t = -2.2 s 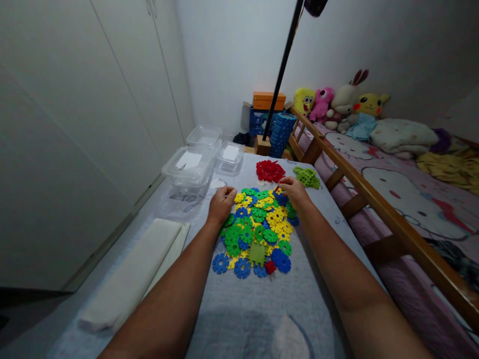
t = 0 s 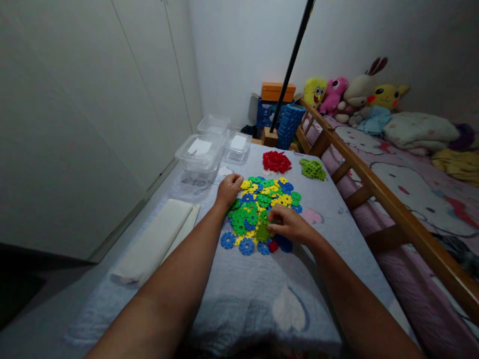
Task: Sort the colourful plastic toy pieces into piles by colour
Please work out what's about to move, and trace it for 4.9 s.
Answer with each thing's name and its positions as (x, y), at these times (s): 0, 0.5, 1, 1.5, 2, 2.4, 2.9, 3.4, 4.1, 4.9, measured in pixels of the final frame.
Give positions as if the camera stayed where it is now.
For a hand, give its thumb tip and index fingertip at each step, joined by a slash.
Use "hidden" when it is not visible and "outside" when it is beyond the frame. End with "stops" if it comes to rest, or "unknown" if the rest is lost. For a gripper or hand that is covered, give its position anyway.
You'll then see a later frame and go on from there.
lime green square piece: (263, 229) (285, 198) (285, 201) (308, 178) (315, 165) (316, 165) hidden hidden hidden hidden
red cube piece: (272, 246) (272, 246) (272, 246) (272, 246) (272, 246) (272, 246) (272, 246) (273, 247) (276, 219) (283, 167)
left hand: (242, 178)/(243, 183) (243, 179)/(243, 183) (244, 179)/(243, 182) (244, 180)/(244, 183) (245, 181)/(244, 183) (245, 181)/(244, 183) (245, 182)/(244, 183) (245, 184)/(244, 184) (249, 187)/(248, 182) (253, 190)/(252, 184)
right hand: (269, 228)/(271, 224) (292, 202)/(293, 201) (285, 208)/(287, 201) (306, 183)/(309, 182) (315, 167)/(319, 166) (316, 168)/(318, 167) (289, 216)/(290, 215) (273, 252)/(274, 245) (277, 221)/(277, 219) (284, 169)/(283, 167)

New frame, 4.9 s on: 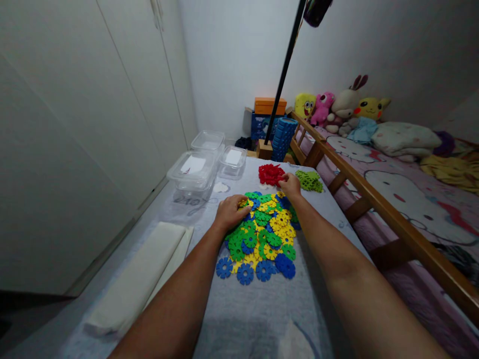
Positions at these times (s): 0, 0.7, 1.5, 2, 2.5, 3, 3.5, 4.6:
heap of mixed-colour discs: (260, 233) (261, 232) (255, 239) (258, 238) (260, 241) (260, 245) (262, 244) (257, 249)
left hand: (250, 207)/(249, 200) (252, 209)/(250, 198) (251, 205)/(250, 201) (251, 208)/(249, 199) (263, 203)/(260, 195) (269, 228)/(268, 216) (254, 247)/(249, 218) (247, 246)/(238, 218)
right hand: (281, 182)/(280, 180) (281, 196)/(283, 191) (260, 225)/(258, 209) (260, 278)/(257, 263) (275, 236)/(280, 218) (271, 243)/(273, 223) (276, 207)/(275, 200) (241, 209)/(241, 202)

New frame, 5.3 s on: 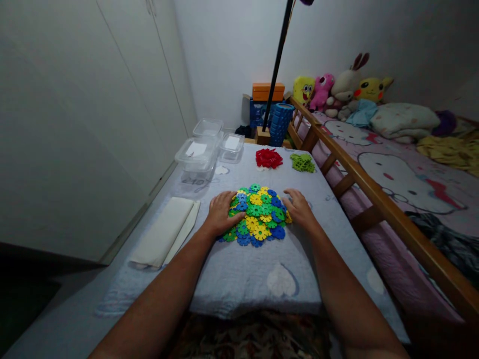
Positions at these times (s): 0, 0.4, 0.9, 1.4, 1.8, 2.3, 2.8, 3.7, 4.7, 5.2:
yellow flower disc: hidden hidden hidden (285, 213) (297, 196) (301, 182) (303, 184) (303, 184) (303, 184) hidden
yellow flower disc: hidden hidden hidden hidden hidden hidden hidden (280, 210) (296, 191) (303, 183)
left hand: (243, 214)/(238, 195) (244, 214)/(239, 196) (241, 211)/(235, 193) (240, 235)/(236, 197) (243, 238)/(241, 200) (246, 230)/(241, 200) (243, 213)/(239, 197) stops
right hand: (281, 199)/(279, 194) (267, 202)/(265, 195) (280, 210)/(279, 205) (285, 219)/(285, 212) (299, 194)/(301, 194) (307, 185)/(305, 184) (287, 207)/(287, 206) (281, 212)/(281, 207) (299, 192)/(299, 192) (307, 189)/(308, 188)

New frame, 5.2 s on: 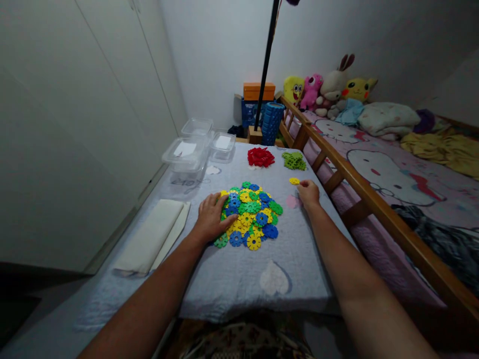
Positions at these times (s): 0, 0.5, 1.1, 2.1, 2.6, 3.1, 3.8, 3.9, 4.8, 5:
yellow flower disc: hidden hidden (252, 218) (299, 184) (299, 187) (298, 187) (298, 187) (298, 187) hidden hidden
yellow flower disc: hidden hidden hidden hidden hidden hidden (257, 212) (259, 208) (299, 185) (305, 181)
left hand: (234, 216)/(228, 198) (234, 210)/(229, 195) (229, 240)/(224, 198) (240, 214)/(239, 197) (224, 220)/(228, 205) (226, 220)/(225, 215) (222, 203)/(223, 199) (218, 202)/(221, 198) (224, 206)/(224, 203) (223, 201)/(224, 201)
right hand: (298, 187)/(299, 185) (252, 222)/(249, 212) (251, 218)/(252, 215) (300, 183)/(303, 182) (293, 191)/(293, 186) (244, 224)/(241, 212) (257, 210)/(260, 213) (260, 207)/(263, 210) unknown

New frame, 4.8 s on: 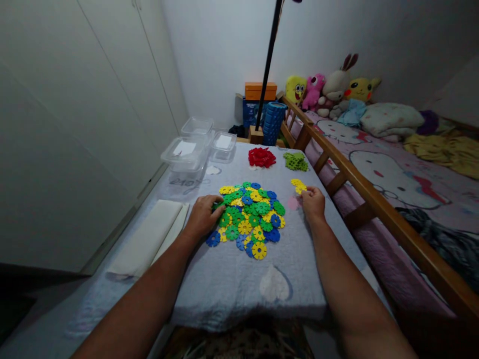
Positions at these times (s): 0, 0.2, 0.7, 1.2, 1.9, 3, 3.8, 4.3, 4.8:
yellow flower disc: hidden hidden hidden hidden (259, 194) (301, 182) hidden hidden hidden
yellow flower disc: hidden hidden hidden hidden hidden hidden hidden (260, 193) (289, 178)

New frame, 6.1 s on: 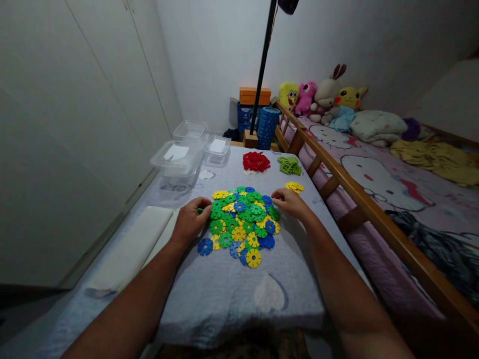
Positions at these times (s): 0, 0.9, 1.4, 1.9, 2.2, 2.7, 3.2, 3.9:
yellow flower disc: hidden (278, 210) (296, 187) (293, 184) (293, 184) hidden hidden hidden
green flower disc: hidden hidden hidden hidden hidden (275, 212) (286, 206) (297, 207)
right hand: (273, 202)/(271, 200) (276, 212)/(276, 209) (295, 191)/(295, 185) (293, 188)/(293, 184) (291, 189)/(291, 184) (275, 219)/(275, 212) (289, 205)/(290, 203) (302, 206)/(302, 206)

